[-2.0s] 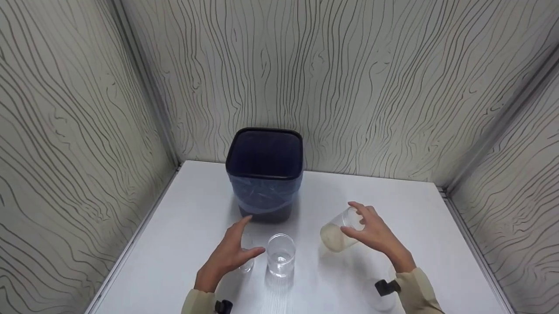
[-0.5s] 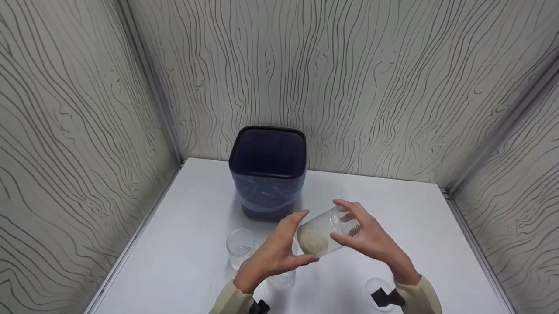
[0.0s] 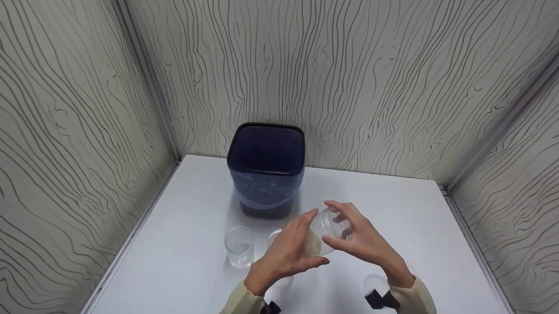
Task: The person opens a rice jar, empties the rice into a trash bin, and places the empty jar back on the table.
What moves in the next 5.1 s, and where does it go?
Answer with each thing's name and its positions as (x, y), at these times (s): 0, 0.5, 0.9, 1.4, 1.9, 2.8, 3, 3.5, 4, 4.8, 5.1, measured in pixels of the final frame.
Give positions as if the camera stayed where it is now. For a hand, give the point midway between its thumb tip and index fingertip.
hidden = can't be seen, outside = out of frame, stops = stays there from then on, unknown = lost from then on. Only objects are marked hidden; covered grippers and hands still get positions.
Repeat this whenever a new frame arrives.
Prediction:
clear plastic rice jar: (321, 235) (319, 237) (323, 242) (320, 245) (319, 242) (315, 244) (315, 243) (318, 254) (323, 249) (327, 254) (332, 249)
clear screw-on jar lid: (336, 224) (336, 227) (340, 228) (337, 232) (334, 228) (329, 232) (329, 232) (331, 245) (335, 238) (341, 246) (345, 237)
left hand: (330, 242) (331, 244) (333, 247) (332, 250) (331, 246) (324, 249) (323, 250) (326, 259) (330, 255) (336, 258) (340, 255)
right hand: (330, 228) (330, 231) (336, 227) (332, 231) (330, 225) (326, 231) (328, 233) (327, 248) (334, 238) (340, 250) (343, 236)

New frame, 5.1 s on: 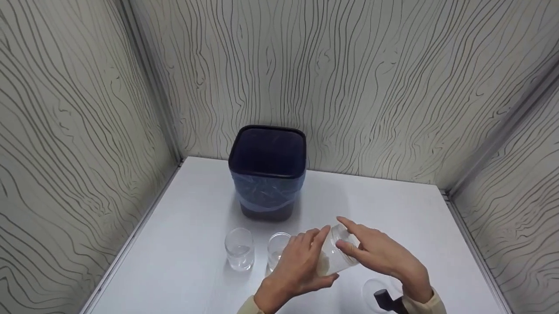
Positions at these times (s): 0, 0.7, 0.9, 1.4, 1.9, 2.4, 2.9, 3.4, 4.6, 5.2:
clear plastic rice jar: (333, 253) (332, 255) (330, 250) (325, 258) (329, 254) (329, 265) (330, 247) (326, 248) (298, 206) (276, 183)
clear screw-on jar lid: (345, 241) (345, 245) (342, 238) (338, 249) (342, 243) (342, 255) (345, 235) (340, 239) (345, 244) (343, 253)
left hand: (340, 259) (342, 261) (337, 257) (333, 262) (335, 261) (336, 268) (338, 254) (335, 255) (304, 214) (283, 190)
right hand: (344, 239) (349, 247) (344, 241) (338, 254) (339, 242) (343, 258) (341, 236) (341, 242) (343, 241) (340, 256)

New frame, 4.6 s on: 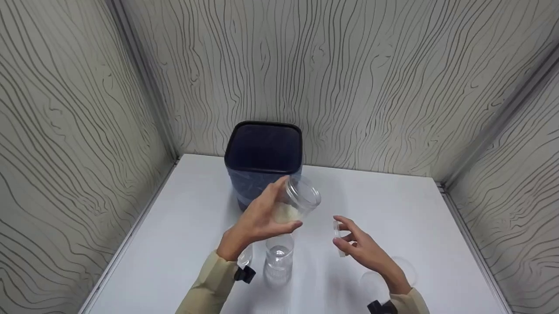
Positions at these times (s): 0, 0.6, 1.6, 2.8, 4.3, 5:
clear plastic rice jar: (294, 201) (272, 179) (255, 161) (239, 148) (235, 148) (232, 148)
clear screw-on jar lid: (341, 238) (340, 247) (336, 261) (343, 267) stops
left hand: (301, 209) (280, 186) (263, 167) (250, 154) stops
right hand: (340, 235) (338, 250) (334, 264) (338, 268) stops

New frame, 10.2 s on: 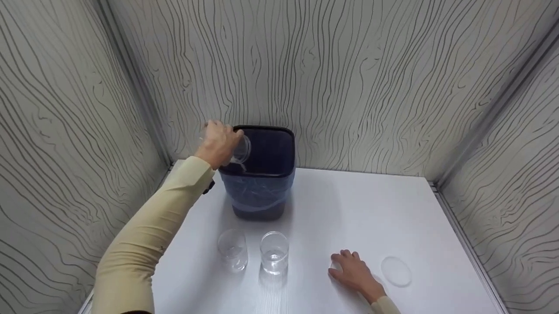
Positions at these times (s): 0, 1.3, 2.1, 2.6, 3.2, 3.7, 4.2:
clear plastic rice jar: (227, 145) (229, 146) (230, 148) (236, 153) (232, 167) (234, 173) (231, 185)
left hand: (240, 154) (244, 153) (245, 156) (249, 161) (243, 171) (240, 179) (236, 194)

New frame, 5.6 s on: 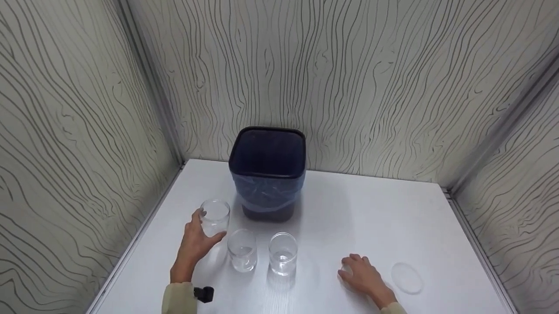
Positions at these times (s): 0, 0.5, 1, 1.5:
clear plastic rice jar: (215, 219) (215, 228) (216, 235) (214, 238)
left hand: (220, 228) (220, 237) (219, 244) (217, 247)

